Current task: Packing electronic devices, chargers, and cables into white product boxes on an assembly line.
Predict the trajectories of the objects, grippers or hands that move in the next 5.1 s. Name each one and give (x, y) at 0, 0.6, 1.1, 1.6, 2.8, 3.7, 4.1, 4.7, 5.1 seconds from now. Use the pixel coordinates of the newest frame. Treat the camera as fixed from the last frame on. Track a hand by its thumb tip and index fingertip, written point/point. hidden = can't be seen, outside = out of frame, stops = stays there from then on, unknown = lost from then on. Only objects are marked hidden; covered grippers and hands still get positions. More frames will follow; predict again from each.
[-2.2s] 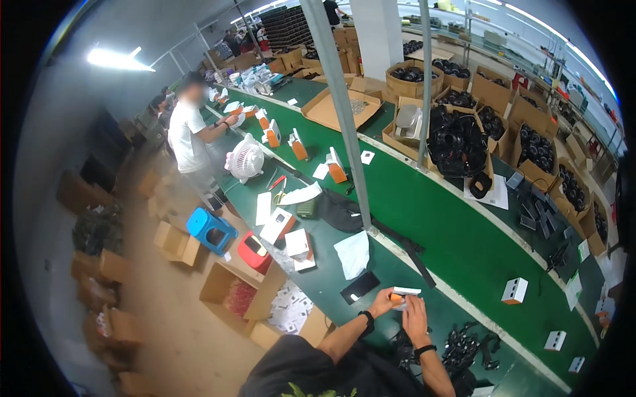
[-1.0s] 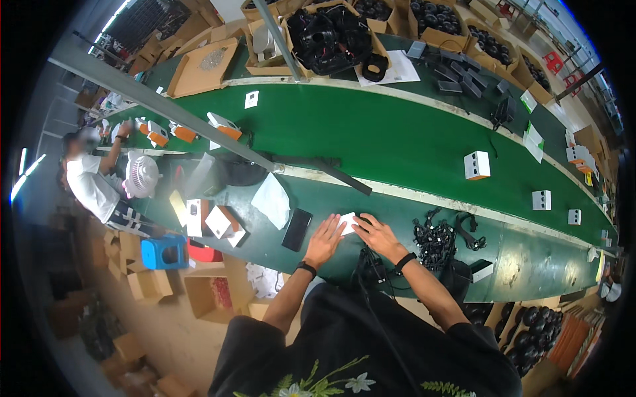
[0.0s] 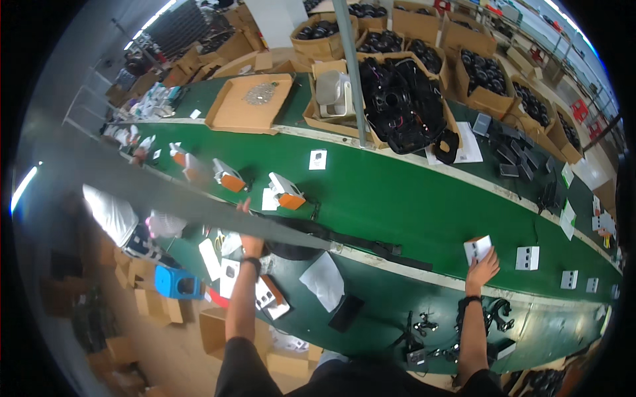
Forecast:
white and orange product box: (478, 249) (502, 252) stops
white and orange product box: (287, 193) (266, 219) (318, 318) (392, 308) (389, 310) (387, 313) (452, 260) (482, 258) (489, 260)
white paper leaflet: (270, 199) (270, 199) (270, 199) (270, 199) (270, 199) (270, 199) (304, 214) (346, 188) (377, 181)
white paper leaflet: (318, 159) (318, 159) (318, 159) (318, 159) (318, 159) (318, 159) (318, 159) (318, 159) (389, 177)
small bundled black cable: (315, 210) (310, 200) (393, 280) (401, 322) hidden hidden hidden hidden hidden
left hand: (257, 219)/(252, 201) (241, 240)/(245, 229) (295, 316)/(297, 319) (382, 294)/(378, 291) (389, 313)/(386, 296) (382, 332)/(390, 315) (326, 209)/(315, 201) (355, 189)/(338, 183) (383, 192)/(369, 184)
right hand: (479, 260)/(497, 247) (316, 210)/(315, 206) (401, 287)/(400, 282) (402, 338)/(399, 333) (402, 325)/(405, 313) (397, 329)/(396, 315) (455, 273)/(468, 258) (482, 263)/(496, 249) (489, 265)/(503, 252)

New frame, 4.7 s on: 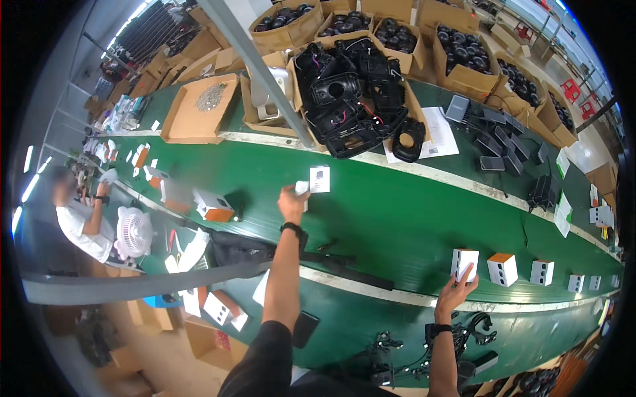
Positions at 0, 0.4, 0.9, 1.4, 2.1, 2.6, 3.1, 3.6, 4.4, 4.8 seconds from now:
white and orange product box: (464, 264) (472, 266) (480, 247) (492, 265) (502, 274) stops
white and orange product box: (214, 205) (214, 205) (214, 205) (214, 205) (214, 205) (227, 217) (302, 352) (354, 342) (351, 332) (355, 330)
white paper leaflet: (302, 193) (333, 184) (284, 360) (258, 350) hidden hidden hidden hidden hidden hidden
white paper leaflet: (320, 179) (340, 184) (297, 354) (261, 350) hidden hidden hidden hidden hidden hidden
small bundled black cable: (327, 244) (327, 244) (327, 244) (327, 244) (327, 244) (363, 272) (371, 352) (347, 362) hidden hidden
left hand: (311, 193)/(294, 187) (344, 194)/(327, 186) (292, 352)/(287, 342) (260, 352)/(271, 354) (232, 294)/(209, 276) (252, 227)/(225, 207) (324, 353)/(292, 334) (348, 340)/(336, 329) (343, 334)/(339, 322) (349, 346)/(358, 335)
right hand: (459, 277)/(476, 263) (468, 279)/(485, 266) (464, 277)/(489, 267) (455, 312)/(466, 296) (376, 274)/(367, 259) (388, 268)/(388, 263) (390, 339)/(390, 330) (364, 349)/(361, 346) (364, 351)/(366, 344) (365, 349)/(367, 339)

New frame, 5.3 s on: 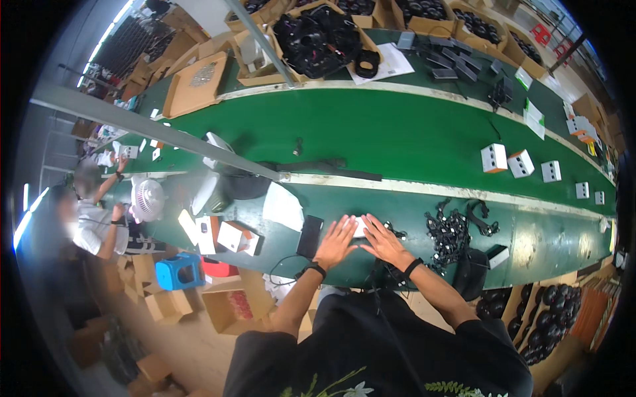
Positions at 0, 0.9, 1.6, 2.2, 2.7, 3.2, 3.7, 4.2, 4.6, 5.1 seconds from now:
white and orange product box: (359, 226) (473, 151) stops
white and orange product box: (218, 147) (236, 151) (320, 230) (358, 220) (358, 215) (357, 215) (357, 220) (360, 219) (356, 220) (420, 143)
small bundled black cable: (298, 147) (319, 144) (387, 229) (358, 222) hidden hidden hidden hidden hidden hidden
left hand: (358, 247)/(358, 222) (240, 158)/(227, 139) (331, 236)/(306, 226) (354, 231)/(346, 214) (355, 226)/(343, 208) (356, 235)/(361, 228) (350, 219)/(347, 200) (351, 229)/(358, 216) (351, 237)/(355, 217) (249, 166)/(245, 163)
right hand: (366, 242)/(366, 229) (316, 148)/(327, 140) (386, 224)/(383, 214) (369, 228)/(364, 218) (365, 221)/(363, 213) (366, 231)/(365, 217) (368, 240)/(365, 227) (368, 234)/(364, 221) (362, 235)/(361, 212) (422, 157)/(436, 138)

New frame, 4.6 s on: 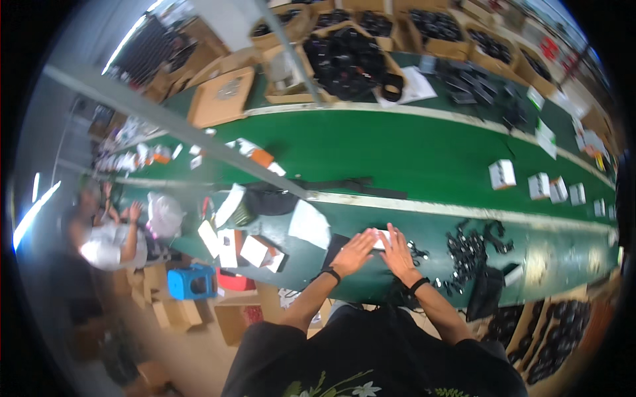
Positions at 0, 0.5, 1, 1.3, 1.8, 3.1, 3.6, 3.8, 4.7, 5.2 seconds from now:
white and orange product box: (381, 239) (440, 166) (452, 163) stops
white and orange product box: (256, 154) (256, 154) (256, 154) (256, 154) (256, 154) (256, 154) (256, 154) (293, 137) (373, 251) (377, 248)
white paper leaflet: (276, 170) (276, 170) (291, 168) (289, 166) (263, 169) hidden hidden hidden hidden hidden
small bundled black cable: hidden (313, 178) (322, 176) (333, 165) (405, 209) (414, 225) (434, 266) (442, 272) (377, 254) (374, 248)
left hand: (374, 256)/(379, 236) (274, 183)/(270, 181) (300, 186)/(284, 172) (299, 184)/(289, 167) (278, 174)/(267, 173) (302, 262)/(299, 256) (291, 159)/(258, 163) (315, 152)/(281, 149) (386, 268)/(374, 249) (374, 265)/(375, 252)
right hand: (384, 253)/(384, 232) (442, 179)/(454, 160) (316, 186)/(320, 181) (335, 167)/(341, 164) (410, 203)/(409, 204) (415, 232)/(416, 234) (434, 259)/(440, 257) (444, 272)/(447, 273) (384, 257)/(381, 250) (379, 254)/(382, 249)

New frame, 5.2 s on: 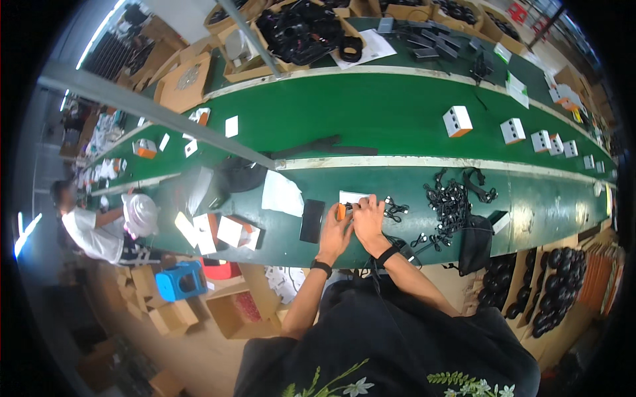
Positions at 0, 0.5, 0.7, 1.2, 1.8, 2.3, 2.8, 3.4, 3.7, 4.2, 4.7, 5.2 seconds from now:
white and orange product box: (352, 204) (354, 203) (351, 206) (349, 209) (352, 213) (355, 213) (395, 128) (433, 123) stops
white and orange product box: (200, 117) (200, 117) (200, 117) (200, 117) (200, 117) (200, 117) (200, 117) (225, 112) (205, 129) (261, 211) (346, 191) (344, 187)
small bundled black cable: (188, 114) (188, 114) (188, 114) (188, 114) (188, 114) (188, 114) (188, 114) (188, 114) (188, 114) (188, 114) (188, 114) (230, 122)
left hand: (353, 226)/(352, 212) (351, 211)/(339, 190) (342, 214)/(339, 211) (347, 215)/(338, 192) (344, 226)/(351, 210) (346, 228)/(351, 209) (222, 174)/(225, 175) (235, 127)/(216, 111) (224, 145)/(194, 140) (295, 230)/(253, 217) (256, 150)/(261, 142) (242, 156)/(239, 154)
right hand: (357, 214)/(360, 208) (358, 222)/(356, 204) (356, 223)/(352, 205) (356, 225)/(355, 208) (362, 230)/(362, 220) (362, 230)/(359, 213) (397, 137)/(406, 117) (350, 182)/(357, 155) (326, 160)/(327, 139) (281, 235)/(291, 205) (354, 210)/(361, 185) (355, 206)/(367, 181)

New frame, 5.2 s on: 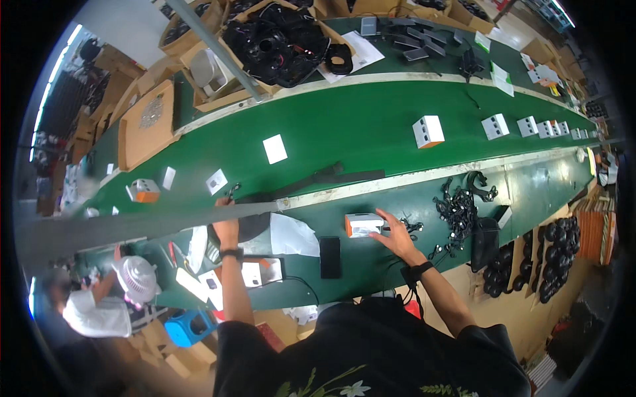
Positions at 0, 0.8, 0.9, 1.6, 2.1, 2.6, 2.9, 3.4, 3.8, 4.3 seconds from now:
white and orange product box: (364, 225) (363, 222) (362, 219) (362, 219) (369, 224) (366, 221) (364, 217) (405, 131) (418, 129) (418, 129)
white paper leaflet: (216, 181) (216, 181) (216, 181) (216, 181) (216, 181) (216, 181) (216, 181) (255, 166) (247, 140) (194, 185)
white paper leaflet: (169, 179) (169, 179) (169, 179) (169, 179) (169, 179) (169, 179) (169, 179) (169, 179) (169, 179) (194, 174)
small bundled black cable: (232, 192) (358, 224) (364, 221) hidden hidden hidden hidden hidden hidden hidden
left hand: (235, 204)/(232, 201) (358, 224)/(361, 219) (358, 223)/(362, 217) (352, 225)/(360, 203) (363, 238)/(370, 218) (359, 238)/(366, 218) (336, 205)/(334, 186) (256, 174)/(253, 160) (255, 152)/(241, 150) (200, 184)/(185, 174)
right hand: (373, 237)/(380, 208) (369, 226)/(374, 208) (368, 228)/(374, 209) (379, 239)/(369, 222) (379, 239)/(386, 230) (372, 240)/(368, 223) (378, 230)/(367, 212) (410, 145)/(416, 127) (353, 151)/(353, 131) (364, 161)/(363, 140)

